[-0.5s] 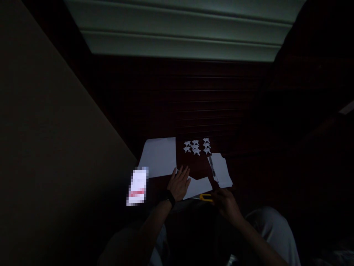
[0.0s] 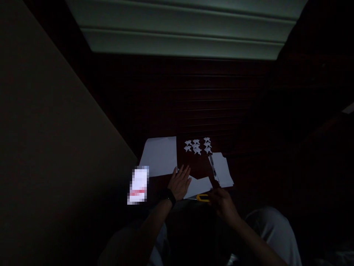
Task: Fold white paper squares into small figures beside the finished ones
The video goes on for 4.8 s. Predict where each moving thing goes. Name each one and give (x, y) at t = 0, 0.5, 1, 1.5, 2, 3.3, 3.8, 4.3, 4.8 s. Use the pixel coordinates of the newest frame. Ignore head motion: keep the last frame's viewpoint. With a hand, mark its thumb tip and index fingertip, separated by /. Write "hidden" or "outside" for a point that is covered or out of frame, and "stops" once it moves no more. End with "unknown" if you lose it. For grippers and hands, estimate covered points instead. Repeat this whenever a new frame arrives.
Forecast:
yellow utility knife: (204, 198) (203, 210) (224, 164) (223, 164) (226, 165) (244, 181) (236, 180) (222, 162) (220, 166)
creased white paper square: (190, 184) (190, 183) (189, 182) (187, 183) (185, 179) (186, 184) (180, 180) (173, 172) (182, 167)
white paper offcut strip: hidden hidden (205, 184) (206, 188) (202, 176) (227, 168) (222, 168) (221, 163) (221, 163)
right hand: (214, 201)/(209, 196) (213, 210)/(210, 210) (227, 167)/(229, 168) (225, 170)/(227, 169) (223, 167)/(222, 170) (233, 177)/(236, 180) (227, 182)/(229, 183) (221, 167)/(225, 166) (199, 160)/(201, 151)

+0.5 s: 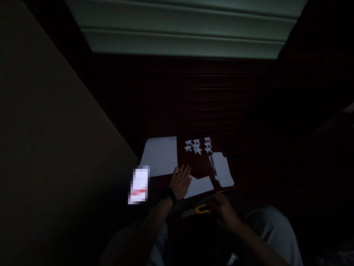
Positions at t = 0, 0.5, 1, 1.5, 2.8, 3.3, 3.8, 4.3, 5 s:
yellow utility knife: (203, 210) (224, 164) (223, 164) (227, 165) (245, 181) (236, 180) (221, 162) (218, 164) (218, 164)
creased white paper square: (189, 183) (189, 182) (187, 183) (185, 179) (186, 184) (180, 180) (173, 172) (182, 167) (181, 146)
white paper offcut strip: hidden (205, 184) (206, 188) (202, 176) (227, 167) (222, 168) (221, 163) stops
right hand: (213, 210)/(209, 210) (226, 167)/(229, 168) (225, 169)/(227, 169) (223, 166)/(222, 169) (233, 177)/(235, 179) (227, 182)/(229, 183) (221, 166)/(224, 166) (199, 160)/(201, 151) (182, 158)/(185, 145)

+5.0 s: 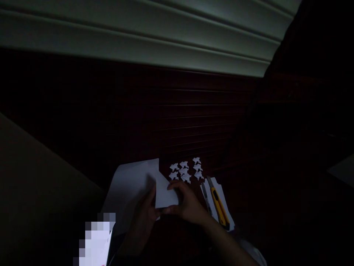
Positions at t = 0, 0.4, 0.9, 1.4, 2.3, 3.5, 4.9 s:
creased white paper square: (165, 193) (168, 191) (167, 197) (165, 198) (172, 200) (168, 195) (172, 194)
left hand: (157, 189)/(161, 184) (162, 188)/(169, 183) (162, 194)/(169, 191) (160, 196)/(165, 193) (157, 207)/(159, 207) (149, 200)/(152, 204) (149, 211)/(154, 201)
right hand: (166, 215)/(171, 189) (176, 209)/(178, 188) (176, 211)/(176, 193) (177, 200)/(176, 195) (184, 183)/(180, 187) (190, 183)/(188, 174) (198, 194)/(194, 189)

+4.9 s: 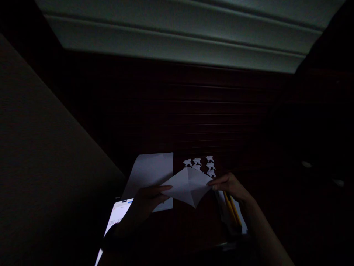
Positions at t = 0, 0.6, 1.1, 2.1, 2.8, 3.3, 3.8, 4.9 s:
creased white paper square: (189, 185) (189, 177) (189, 173) (196, 187) (196, 189) (197, 190) (199, 195) (200, 191)
left hand: (168, 196)/(172, 189) (169, 190)/(168, 188) (171, 185)/(167, 188) (184, 186)/(182, 180) (185, 188)/(184, 182) (185, 188)/(185, 182) (186, 188)/(186, 182) (188, 190)/(189, 183)
right hand: (213, 189)/(210, 184) (214, 179)/(214, 178) (214, 172)/(214, 171) (192, 189)/(194, 177) (193, 187)/(198, 176) (193, 187)/(199, 174) (201, 179)/(203, 171) (196, 182)/(203, 171)

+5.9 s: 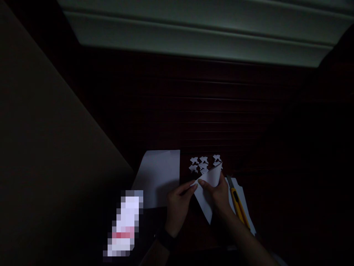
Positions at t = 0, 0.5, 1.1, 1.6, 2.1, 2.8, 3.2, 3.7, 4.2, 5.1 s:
creased white paper square: (207, 190) (207, 191) (206, 189) (206, 189) (205, 191) (203, 200) (195, 201) (194, 201) (195, 201) (197, 220)
left hand: (195, 186)/(196, 181) (195, 187)/(193, 179) (196, 187)/(193, 179) (195, 187)/(195, 179) (196, 188)/(197, 181) (193, 187)/(194, 183) (188, 186)/(190, 182) (187, 186)/(190, 182) (188, 186)/(190, 182) (196, 207)/(200, 192)
right hand: (203, 181)/(210, 170) (203, 181)/(210, 171) (203, 181)/(209, 171) (204, 181)/(210, 171) (203, 181)/(207, 173) (212, 178)/(213, 176) (212, 179)/(212, 178) (212, 180)/(211, 181) (212, 180)/(211, 181) (206, 191)/(203, 192)

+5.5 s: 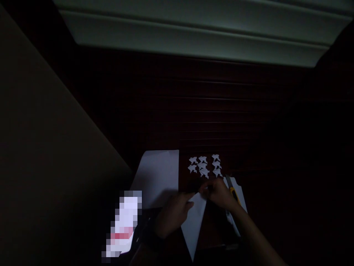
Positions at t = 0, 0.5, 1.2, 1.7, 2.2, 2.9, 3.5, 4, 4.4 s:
creased white paper square: (194, 220) (198, 221) (196, 220) (196, 217) (195, 215) stops
left hand: (192, 203)/(202, 195) (202, 194)/(206, 190) (202, 196)/(205, 189) (200, 194)/(204, 187) (199, 193)/(204, 187) (197, 192)/(202, 187) (198, 192)/(203, 187) (197, 192)/(201, 186) (197, 191)/(199, 185)
right hand: (205, 191)/(199, 191) (205, 188)/(204, 188) (208, 191)/(207, 189) (207, 187)/(207, 184) (204, 186)/(204, 184) (202, 183)/(203, 177) (205, 181)/(206, 175) (204, 180)/(204, 174) (209, 175)/(206, 169)

